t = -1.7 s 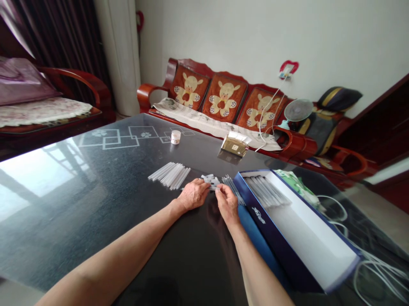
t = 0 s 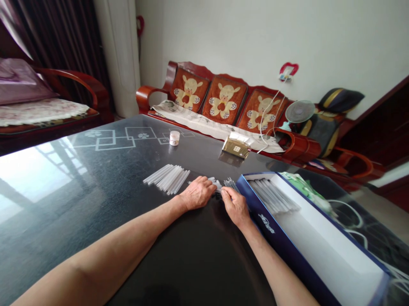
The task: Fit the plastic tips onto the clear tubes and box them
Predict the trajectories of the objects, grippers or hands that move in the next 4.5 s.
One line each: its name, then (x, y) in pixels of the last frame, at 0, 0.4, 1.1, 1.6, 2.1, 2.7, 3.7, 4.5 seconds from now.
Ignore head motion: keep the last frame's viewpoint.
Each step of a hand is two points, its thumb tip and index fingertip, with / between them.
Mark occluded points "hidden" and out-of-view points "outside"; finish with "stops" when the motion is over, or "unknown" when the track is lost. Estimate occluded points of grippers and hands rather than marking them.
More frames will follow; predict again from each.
clear plastic pen tube: (207, 187) (219, 191) (269, 196) hidden hidden hidden hidden hidden
clear plastic pen tube: hidden hidden hidden hidden hidden (197, 174) (205, 167) (202, 169)
thin pen refill: hidden hidden hidden hidden hidden hidden (242, 165) (231, 167)
left hand: (214, 191)/(212, 192) (217, 194)/(222, 185) (187, 162)/(191, 158) (189, 175)/(187, 173) (189, 176)/(188, 175) (204, 176)/(210, 172) (220, 169)/(220, 168) (218, 170)/(217, 171)
right hand: (223, 191)/(219, 190) (223, 195)/(220, 197) (278, 199)/(276, 204) (260, 184)/(256, 182) (237, 192)/(233, 190) (228, 190)/(228, 189) (239, 161)/(234, 161) (224, 167)/(219, 165)

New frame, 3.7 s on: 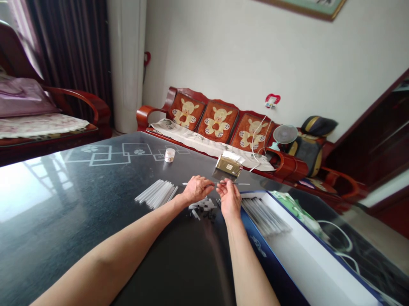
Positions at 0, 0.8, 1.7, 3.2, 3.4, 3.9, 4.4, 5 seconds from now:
thin pen refill: (233, 184) (223, 186) hidden hidden hidden hidden hidden hidden
right hand: (230, 180)/(226, 180) (217, 185)/(212, 183) (216, 185)/(216, 186) (212, 189)/(212, 186) stops

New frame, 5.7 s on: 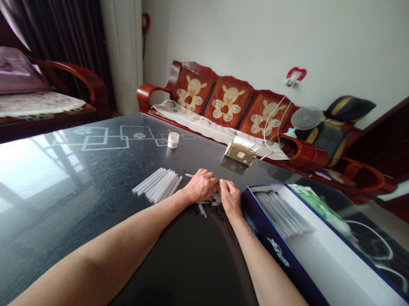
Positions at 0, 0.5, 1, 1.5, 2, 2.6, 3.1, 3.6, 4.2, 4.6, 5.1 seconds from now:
clear plastic pen tube: (203, 178) (202, 178) (202, 178) (202, 178) (212, 169) (199, 164) (206, 167) (214, 178) (211, 180) (212, 181) (219, 183)
translucent plastic cap: hidden hidden hidden hidden hidden hidden (202, 196) (231, 177) (224, 178) (221, 180) hidden
left hand: (216, 184)/(217, 184) (216, 185)/(216, 185) (216, 185)/(216, 185) (217, 185)/(215, 186) (215, 173)/(212, 177) (202, 164)/(206, 160) (209, 169)/(212, 163) (218, 182)/(223, 177) (218, 182)/(215, 186) (217, 183)/(211, 187) (219, 184)/(218, 177)
right hand: (222, 180)/(218, 183) (222, 180)/(218, 183) (222, 181)/(218, 183) (220, 181)/(217, 183) (231, 178)/(225, 179) (209, 197)/(206, 198) (209, 199)/(202, 195) (233, 176)/(235, 173) (226, 177)/(227, 175) (224, 177)/(225, 176) (222, 182)/(222, 181)

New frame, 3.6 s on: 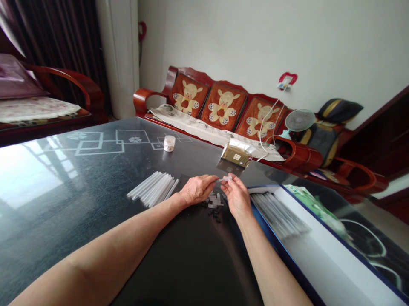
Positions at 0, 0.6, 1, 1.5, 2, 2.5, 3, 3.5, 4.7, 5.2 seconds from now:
clear plastic pen tube: (210, 180) (207, 183) (208, 183) (215, 185) (268, 186) hidden hidden hidden hidden hidden
clear plastic pen tube: hidden hidden hidden hidden hidden hidden hidden hidden (179, 178) (183, 168)
translucent plastic cap: (227, 178) (219, 180) (217, 182) hidden hidden hidden hidden hidden hidden hidden
left hand: (214, 184)/(219, 179) (214, 184)/(211, 189) (213, 185)/(207, 190) (215, 186)/(214, 179) (210, 179)/(215, 167) (203, 174)/(207, 172) (182, 174)/(180, 171) (176, 194)/(169, 175) (185, 178)/(182, 182) (187, 166)/(182, 176)
right hand: (229, 178)/(230, 175) (221, 180)/(222, 177) (219, 179)/(220, 178) (218, 184)/(218, 183) (282, 198)/(275, 196) (298, 212)/(295, 210) (230, 206)/(225, 199) (209, 214)/(208, 204) unknown

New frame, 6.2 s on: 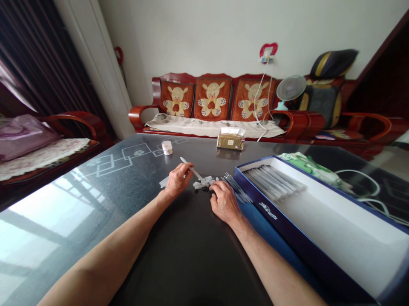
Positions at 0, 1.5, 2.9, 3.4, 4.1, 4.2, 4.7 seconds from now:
clear plastic pen tube: (192, 169) (195, 183) stops
thin pen refill: hidden hidden (224, 196) (225, 188) (224, 170) (222, 174) (213, 178)
left hand: (191, 172)/(193, 167) (203, 183)/(207, 177) (204, 183)/(205, 180) stops
right hand: (215, 195)/(208, 189) (228, 189)/(227, 190) (224, 188)/(227, 192) (225, 188)/(227, 192) (225, 168)/(224, 168) (226, 168)/(223, 171) (220, 173)/(217, 176)

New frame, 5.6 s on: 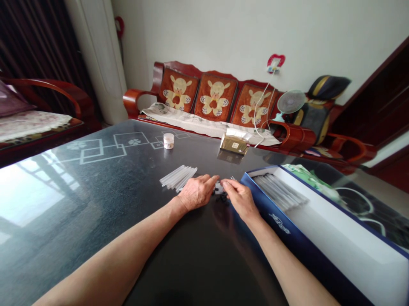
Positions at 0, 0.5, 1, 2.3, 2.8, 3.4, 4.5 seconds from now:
left hand: (213, 186)/(218, 177) (212, 184)/(214, 180) (212, 184)/(214, 181) (215, 189)/(216, 187) (217, 188)/(216, 188) stops
right hand: (224, 183)/(221, 182) (219, 197)/(215, 199) (223, 201)/(220, 201) (220, 186)/(218, 183) (222, 185)/(219, 187) (224, 186)/(222, 192) (224, 187)/(222, 193)

